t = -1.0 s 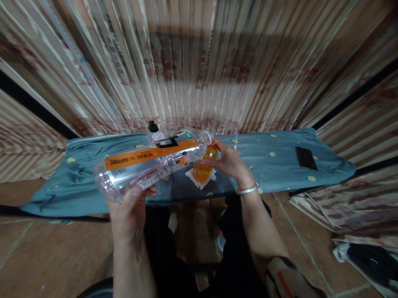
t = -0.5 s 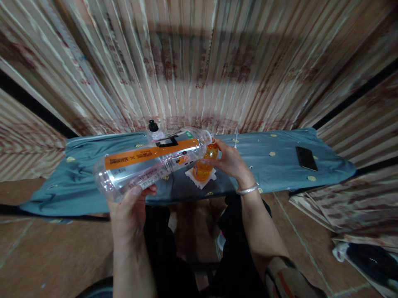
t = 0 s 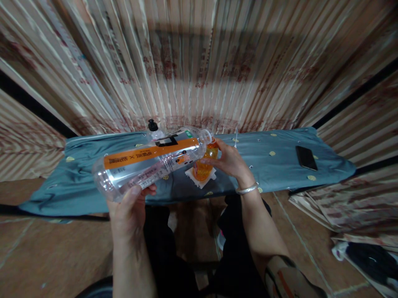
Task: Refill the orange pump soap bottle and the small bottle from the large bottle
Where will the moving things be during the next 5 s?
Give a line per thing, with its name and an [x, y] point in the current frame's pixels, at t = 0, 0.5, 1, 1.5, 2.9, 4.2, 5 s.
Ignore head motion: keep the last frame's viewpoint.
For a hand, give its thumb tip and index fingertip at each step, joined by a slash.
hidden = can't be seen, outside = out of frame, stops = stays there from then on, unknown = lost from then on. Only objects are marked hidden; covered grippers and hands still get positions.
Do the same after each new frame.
left hand: [145, 185]/[135, 172] [145, 184]/[134, 170] [145, 183]/[133, 168] [147, 182]/[132, 164] [146, 182]/[131, 163] [147, 184]/[138, 175] [147, 183]/[132, 163]

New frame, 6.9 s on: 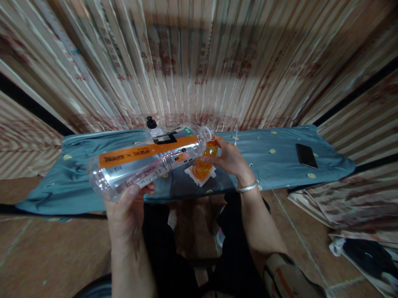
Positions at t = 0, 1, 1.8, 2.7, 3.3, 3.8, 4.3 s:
left hand: [144, 182]/[130, 161] [143, 183]/[133, 168] [144, 182]/[132, 165] [144, 182]/[130, 162] [144, 182]/[130, 162] [144, 180]/[125, 157] [143, 183]/[134, 175]

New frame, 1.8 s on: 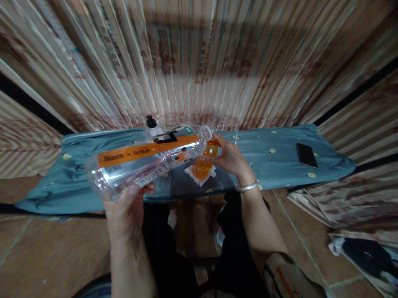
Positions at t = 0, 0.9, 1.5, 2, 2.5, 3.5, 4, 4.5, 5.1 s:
large clear bottle with silver and orange label: [148, 160] [148, 159] [148, 159] [148, 159] [148, 160] [161, 162] [169, 167] [173, 165] [172, 164]
left hand: [144, 181]/[132, 165] [144, 181]/[129, 162] [143, 181]/[129, 162] [144, 180]/[125, 156] [143, 183]/[133, 174] [148, 183]/[139, 167] [163, 189]/[151, 172] [173, 194]/[162, 176] [172, 195]/[178, 182]

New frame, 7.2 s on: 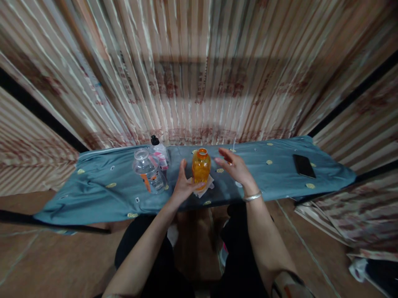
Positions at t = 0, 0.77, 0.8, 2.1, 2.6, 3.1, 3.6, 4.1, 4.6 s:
orange pump head with dip tube: [234, 150] [231, 161] [231, 161] [290, 156] [206, 146] [203, 150] [208, 147] [204, 144] [206, 146]
right hand: [213, 161]/[214, 151] [232, 164]/[236, 163] [230, 163]/[236, 163] [295, 166]/[294, 157] [203, 145]/[207, 151] [199, 157]/[200, 150] [208, 160]/[212, 147] [200, 157]/[198, 154] [197, 160]/[202, 150]

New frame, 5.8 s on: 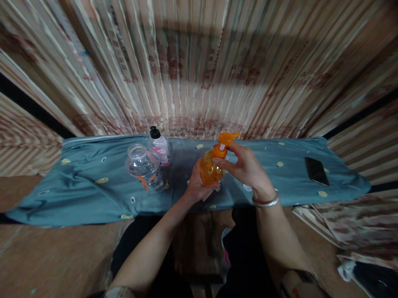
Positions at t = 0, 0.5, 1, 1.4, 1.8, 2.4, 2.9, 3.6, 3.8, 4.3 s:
right hand: [210, 158]/[213, 151] [214, 162]/[212, 147] [211, 162]/[214, 142] [211, 159]/[216, 145] [212, 158]/[213, 148] [210, 158]/[214, 145] [208, 161]/[212, 144] [216, 160]/[210, 150] [208, 159]/[215, 148] [219, 155]/[213, 146]

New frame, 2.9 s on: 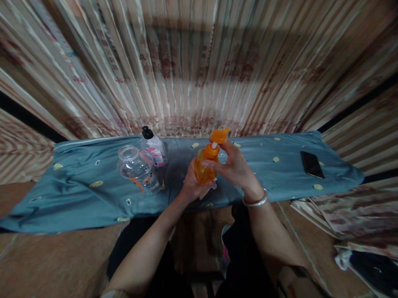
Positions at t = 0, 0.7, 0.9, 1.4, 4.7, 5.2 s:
right hand: [201, 160]/[205, 143] [208, 159]/[203, 148] [201, 158]/[208, 146] [211, 154]/[205, 145] [212, 157]/[206, 153] [210, 157]/[206, 151]

